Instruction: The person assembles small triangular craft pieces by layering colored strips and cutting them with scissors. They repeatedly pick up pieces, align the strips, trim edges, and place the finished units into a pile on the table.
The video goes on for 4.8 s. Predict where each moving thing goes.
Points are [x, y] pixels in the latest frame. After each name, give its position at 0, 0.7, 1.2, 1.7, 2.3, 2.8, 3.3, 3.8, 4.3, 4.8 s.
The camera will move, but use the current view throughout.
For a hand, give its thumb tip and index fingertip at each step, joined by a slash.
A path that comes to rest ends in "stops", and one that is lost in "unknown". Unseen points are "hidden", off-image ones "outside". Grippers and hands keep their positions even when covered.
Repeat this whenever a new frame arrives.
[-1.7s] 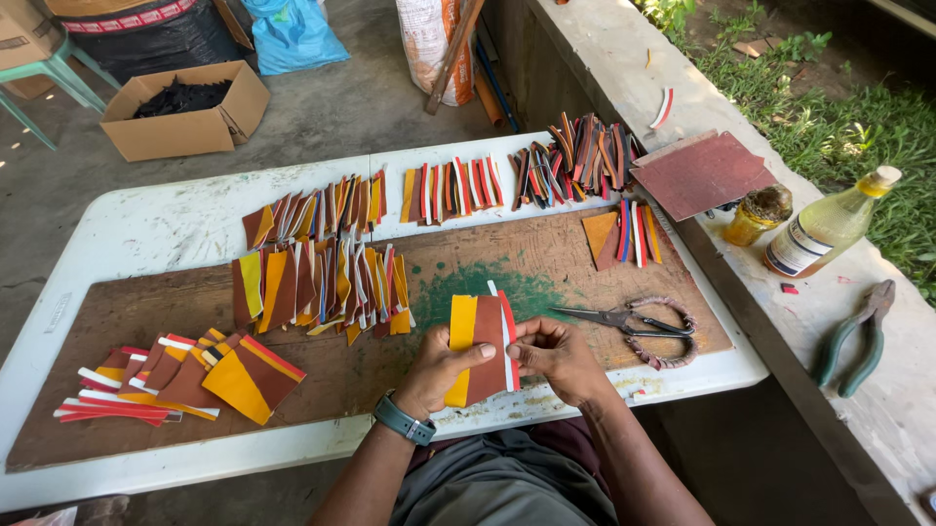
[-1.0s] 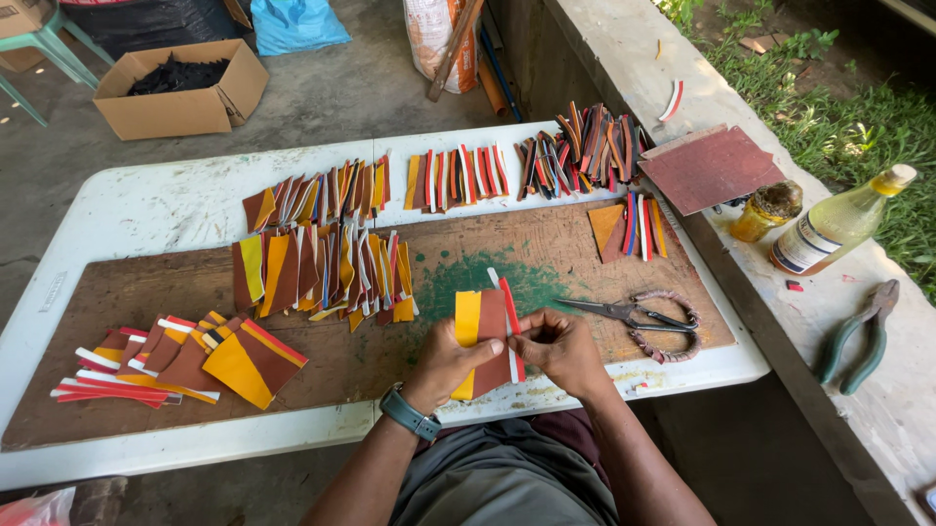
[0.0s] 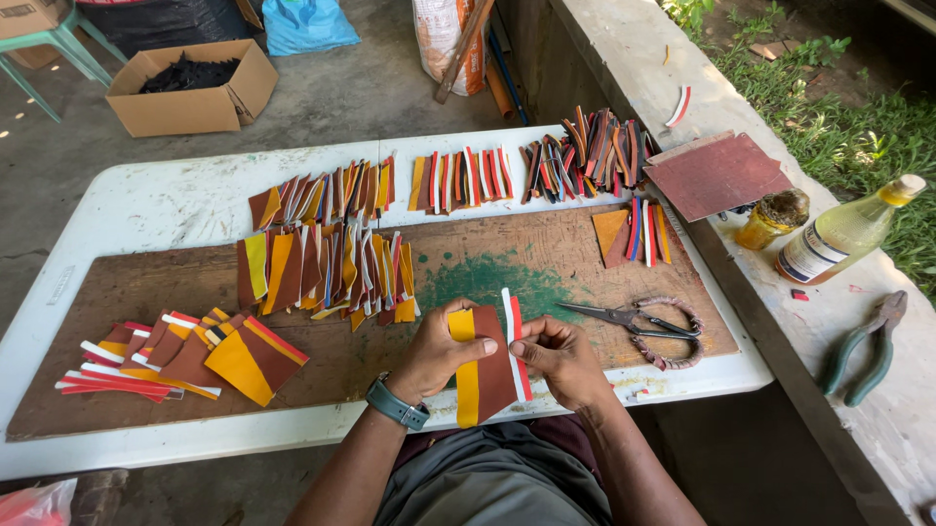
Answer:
yellow and brown panel with red-white edging: [487, 362] [485, 365] [488, 369] [486, 371] [491, 385] [493, 380] [497, 384] [493, 370] [505, 349] [497, 325]
left hand: [495, 346]/[488, 321] [499, 342]/[490, 320] [501, 338]/[498, 322] [500, 343]/[497, 329] [503, 336]/[506, 333] [507, 334]/[509, 331] [505, 328]/[504, 324] [500, 333]/[501, 314] [511, 349]/[507, 342] [517, 366]/[520, 345]
right hand: [517, 347]/[518, 338] [513, 351]/[513, 344] [523, 333]/[523, 326] [521, 340]/[520, 333] [518, 336]/[515, 328] [520, 330]/[520, 328] [516, 332]/[521, 328] [512, 348]/[514, 346] [527, 352]/[532, 357] [538, 354]/[534, 347]

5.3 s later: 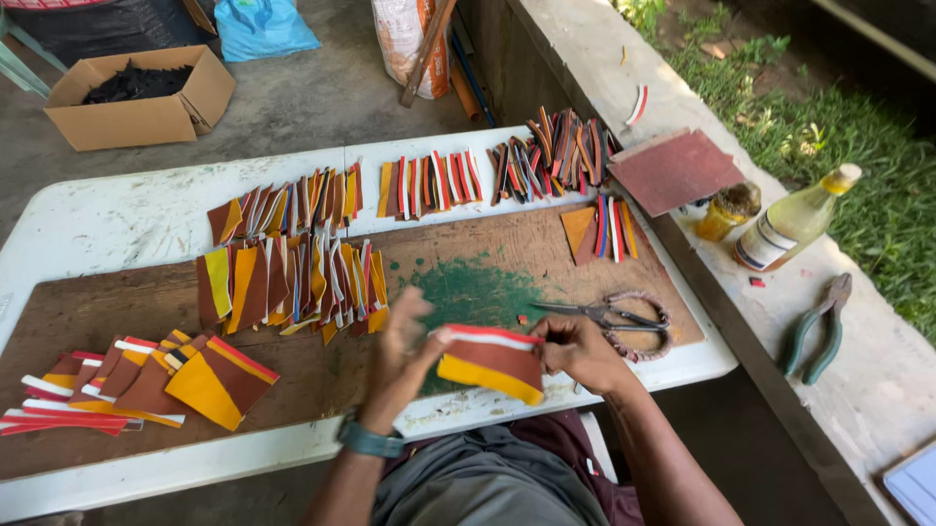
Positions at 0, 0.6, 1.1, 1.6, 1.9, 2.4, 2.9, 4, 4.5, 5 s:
yellow and brown panel with red-white edging: [490, 361] [464, 346] [478, 331] [486, 339] [488, 341] [487, 344] [479, 331] [272, 341] [220, 347] [233, 359]
scissors with wrapped handles: [601, 314] [606, 319] [542, 354] [551, 364] [552, 371] [554, 372] [591, 318] [612, 298] stops
left hand: [452, 330]/[425, 288] [481, 312]/[481, 306] [498, 295]/[502, 255] [514, 307]/[518, 245] [517, 307]/[522, 246] [516, 311]/[524, 243] [506, 301]/[515, 251] [274, 356]/[263, 318] [248, 364]/[132, 346] [527, 263]/[519, 248]
right hand: [537, 350]/[530, 346] [637, 330]/[625, 315] [527, 380]/[529, 392] [524, 376]/[521, 370] [528, 378]/[521, 366] [529, 374]/[535, 384] [601, 340]/[603, 326] [415, 397]/[412, 385] [476, 324]/[471, 301] [604, 306]/[618, 312]

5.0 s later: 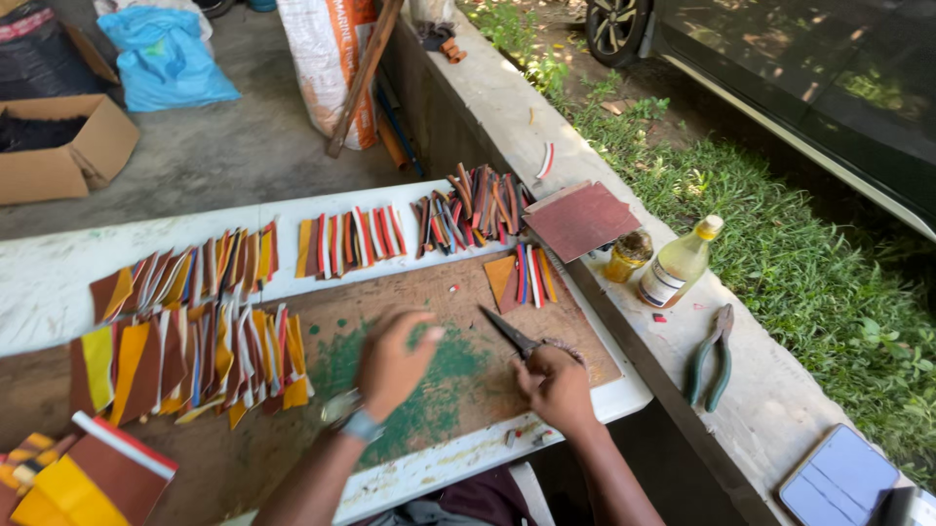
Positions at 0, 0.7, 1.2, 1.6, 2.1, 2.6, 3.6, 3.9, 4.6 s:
brown panel with orange triangle: [502, 281] [505, 270] [494, 260] [464, 367] [394, 390] [381, 405] stops
blue and red strip: [521, 273] [521, 273] [489, 241] [476, 342] [437, 391] [428, 403] stops
left hand: [436, 334]/[428, 320] [521, 290]/[515, 263] [491, 253]/[489, 249] [442, 330]/[456, 320] [396, 383]/[393, 371] [380, 405]/[383, 383] stops
right hand: [517, 367]/[531, 372] [545, 319]/[545, 290] [546, 314]/[540, 292] [533, 313]/[532, 291] [438, 370]/[436, 374] [421, 400]/[416, 394] stops

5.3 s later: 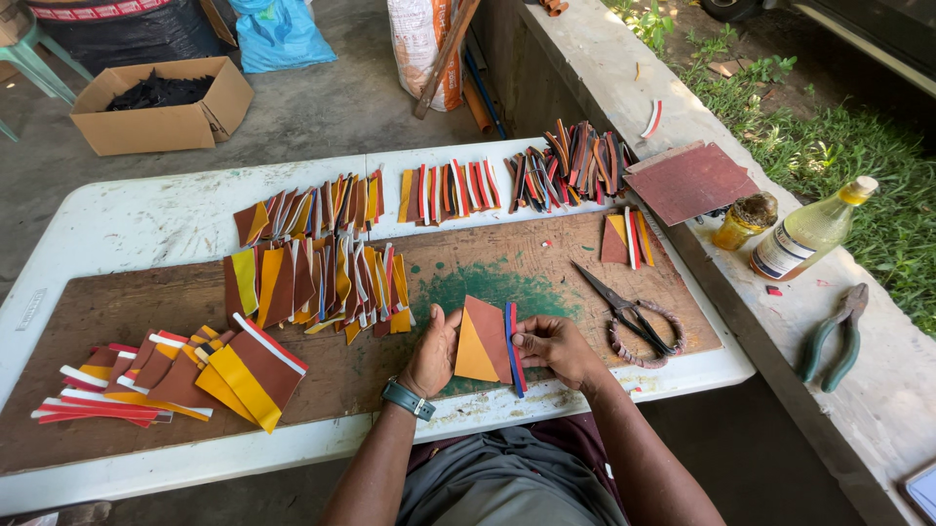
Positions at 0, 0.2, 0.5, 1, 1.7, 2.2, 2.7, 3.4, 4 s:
brown panel with orange triangle: [483, 342] [483, 341] [484, 341] [482, 342] [462, 352] [459, 330] [462, 331] [450, 336] [464, 343]
blue and red strip: [513, 348] [514, 349] [513, 348] [513, 347] [562, 334] [496, 337] [494, 339] [514, 335] [496, 349]
left hand: [434, 306]/[483, 304] [433, 306]/[483, 306] [431, 305]/[483, 306] [430, 305]/[481, 306] [469, 330]/[470, 317] [462, 347]/[451, 321] [469, 349]/[462, 320] [455, 319]/[454, 313] [470, 341]/[465, 316]
right hand: [517, 337]/[512, 334] [517, 337]/[513, 334] [517, 337]/[512, 334] [518, 338]/[512, 334] [557, 324]/[558, 317] [504, 325]/[504, 322] [497, 325]/[495, 322] [520, 327]/[516, 318] [501, 337]/[496, 336]

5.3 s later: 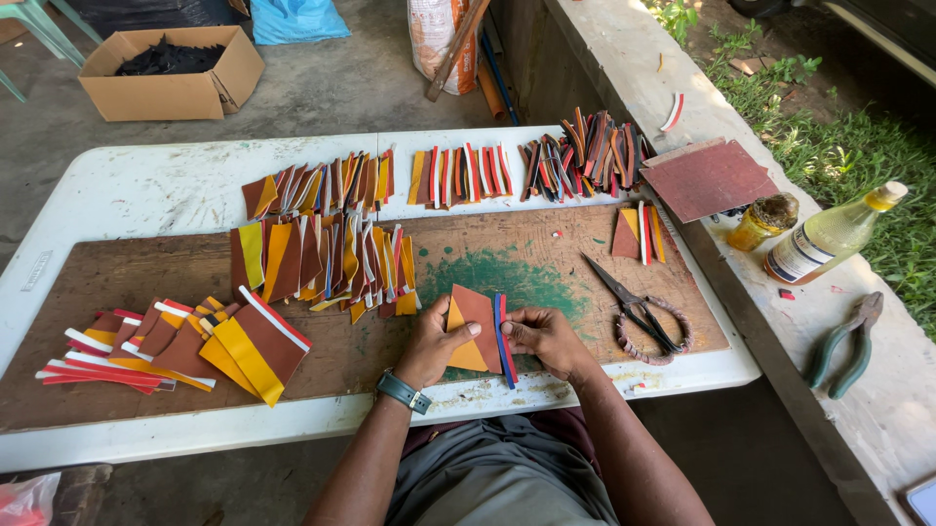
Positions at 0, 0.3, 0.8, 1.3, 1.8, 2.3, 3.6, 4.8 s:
brown panel with orange triangle: [474, 330] [474, 329] [474, 329] [477, 339] [494, 334] [497, 344] [507, 349] [512, 289]
blue and red strip: [503, 339] [503, 339] [503, 338] [509, 350] [523, 354] [528, 358] [537, 363] [544, 309]
left hand: [479, 328]/[475, 304] [475, 317]/[475, 305] [468, 316]/[473, 306] [491, 337]/[484, 308] [511, 334]/[500, 307] [521, 325]/[521, 302] [524, 319]/[523, 295] [529, 325]/[529, 309]
right hand: [507, 326]/[501, 324] [507, 325]/[501, 323] [507, 325]/[501, 325] [510, 334]/[505, 332] [524, 339]/[523, 337] [526, 337]/[530, 339] [536, 323]/[534, 322] [553, 328]/[545, 321]

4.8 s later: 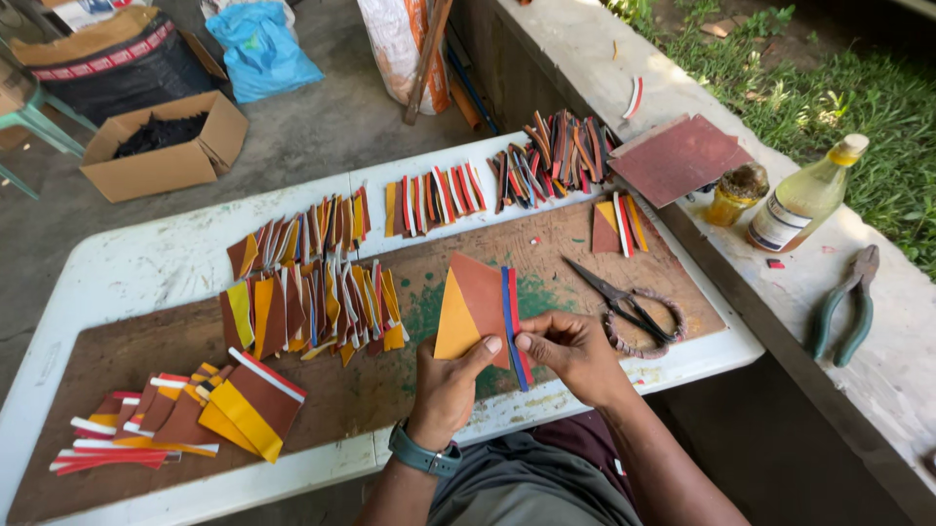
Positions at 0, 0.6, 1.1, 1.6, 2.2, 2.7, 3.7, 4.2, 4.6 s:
blue and red strip: [513, 324] [514, 330] [514, 330] [512, 322] [511, 321] [507, 320] [518, 340] stops
right hand: [524, 343]/[517, 336] [520, 345]/[518, 340] [516, 341]/[519, 340] [523, 352]/[517, 343] [519, 355]/[515, 344] [517, 360]/[511, 343] [519, 358]/[525, 362] [515, 339]/[516, 344] [510, 333]/[516, 341]

